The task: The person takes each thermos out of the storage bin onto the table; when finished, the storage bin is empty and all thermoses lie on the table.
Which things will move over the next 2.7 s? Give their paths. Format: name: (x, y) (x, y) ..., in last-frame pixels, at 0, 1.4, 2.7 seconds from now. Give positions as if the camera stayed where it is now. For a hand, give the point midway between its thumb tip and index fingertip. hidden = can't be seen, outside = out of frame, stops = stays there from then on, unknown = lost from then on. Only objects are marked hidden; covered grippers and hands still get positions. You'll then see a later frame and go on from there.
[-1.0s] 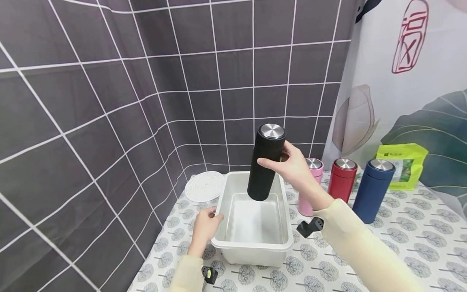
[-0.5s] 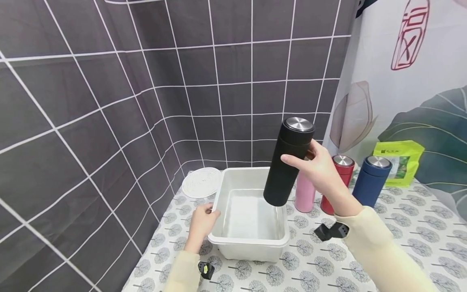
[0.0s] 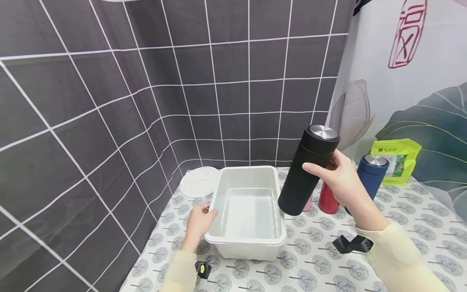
black thermos: (307, 170) (395, 194) (404, 189)
right hand: (312, 157) (401, 184) (411, 179)

